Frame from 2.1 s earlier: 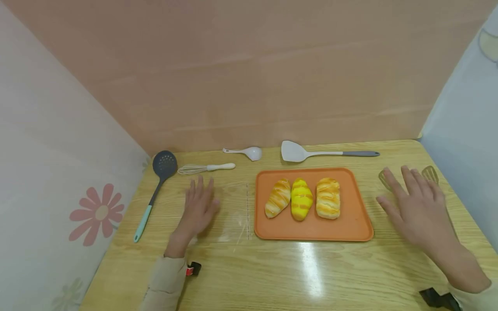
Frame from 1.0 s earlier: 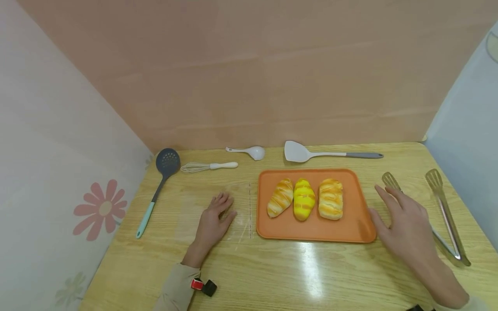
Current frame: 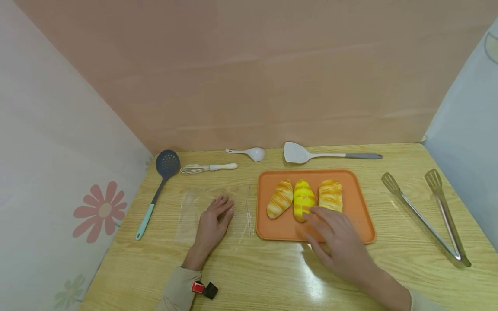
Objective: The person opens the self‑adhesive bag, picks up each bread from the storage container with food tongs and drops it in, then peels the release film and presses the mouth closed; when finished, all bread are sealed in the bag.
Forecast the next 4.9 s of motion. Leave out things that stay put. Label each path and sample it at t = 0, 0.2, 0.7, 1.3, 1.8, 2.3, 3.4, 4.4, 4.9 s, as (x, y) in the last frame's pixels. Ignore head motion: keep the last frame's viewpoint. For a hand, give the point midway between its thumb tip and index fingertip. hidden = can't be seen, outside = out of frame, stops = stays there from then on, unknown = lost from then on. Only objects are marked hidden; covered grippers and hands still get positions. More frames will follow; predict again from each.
right hand: (311, 229) (292, 235) (263, 236) (243, 243) (245, 245) (243, 234) (230, 232) (235, 232) (235, 232)

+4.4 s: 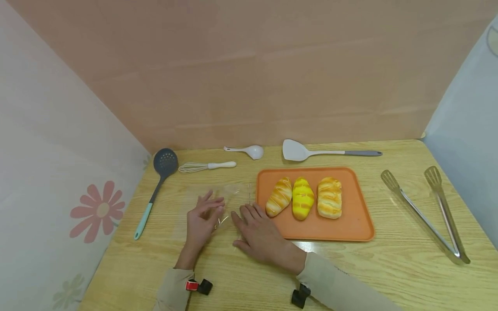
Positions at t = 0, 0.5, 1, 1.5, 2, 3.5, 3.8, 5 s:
left hand: (227, 209) (228, 206) (233, 210) (225, 204) (223, 203) (221, 202) (221, 201) (219, 195)
right hand: (234, 231) (234, 231) (234, 231) (235, 231) (235, 231) (287, 213) (315, 207) (433, 200)

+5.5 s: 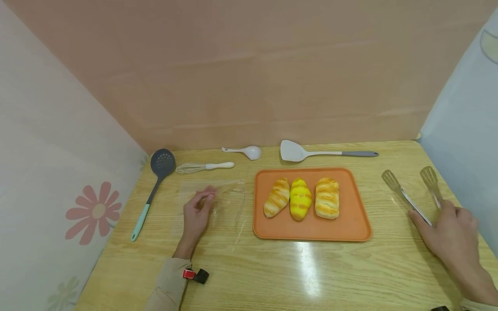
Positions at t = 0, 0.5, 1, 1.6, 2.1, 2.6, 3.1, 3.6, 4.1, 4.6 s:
metal food tongs: (428, 209) (419, 207) (413, 203) (395, 203) (366, 215) (362, 219) (367, 210) (368, 208) (365, 208) (343, 228)
rectangular striped bread: (328, 198) (328, 198) (328, 198) (328, 198) (328, 198) (328, 198) (334, 187) stops
right hand: (438, 215) (432, 209) (427, 204) (404, 210) (379, 223) (375, 229) (379, 218) (378, 214) (377, 217) (356, 238)

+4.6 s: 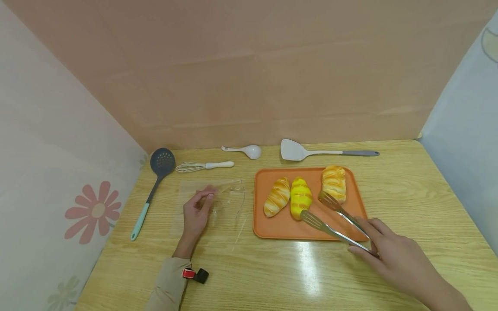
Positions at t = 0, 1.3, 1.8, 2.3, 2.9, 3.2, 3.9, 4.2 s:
metal food tongs: (344, 228) (336, 223) (339, 225) (339, 222) (322, 217) (312, 218) (294, 215) (287, 214)
bright yellow bread: (301, 199) (302, 189) (302, 191) (299, 187) (281, 189) (271, 192) (250, 199) (244, 203)
right hand: (356, 237) (345, 233) (348, 232) (352, 231) (340, 229) (331, 228) (304, 222) (296, 221)

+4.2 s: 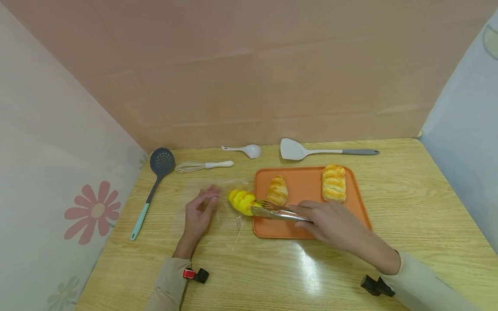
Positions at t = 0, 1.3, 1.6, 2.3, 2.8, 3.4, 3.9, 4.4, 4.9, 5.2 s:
metal food tongs: (287, 213) (264, 210) (256, 211) (258, 214) (256, 213) (248, 215) (244, 216) stops
bright yellow bread: (244, 202) (226, 206) (221, 207) (224, 207) (223, 207) (215, 208) (213, 212) (203, 214) stops
left hand: (219, 198) (223, 199) (224, 199) (226, 196) (225, 194) (227, 193) (229, 196) (228, 193) (228, 193) (223, 190)
right hand: (296, 220) (271, 217) (263, 218) (263, 219) (262, 220) (252, 219) stops

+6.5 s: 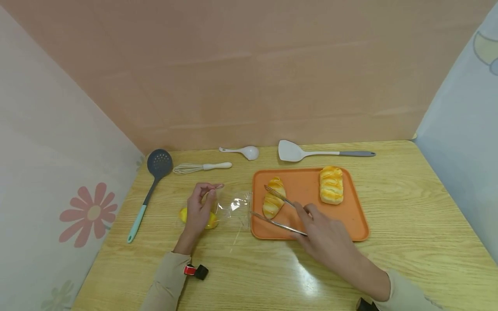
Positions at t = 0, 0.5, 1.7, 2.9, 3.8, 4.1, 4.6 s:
metal food tongs: (287, 214) (299, 217) (316, 210) (305, 217) (283, 217) (274, 212) (265, 213)
tapered orange-striped bread: (274, 198) (282, 196) (286, 192) (269, 202) (247, 212) (240, 209) (235, 208)
left hand: (217, 190) (217, 190) (217, 190) (218, 191) (220, 193) (223, 195) (226, 196)
right hand: (296, 222) (307, 223) (327, 217) (320, 224) (291, 223) (284, 218) (275, 218)

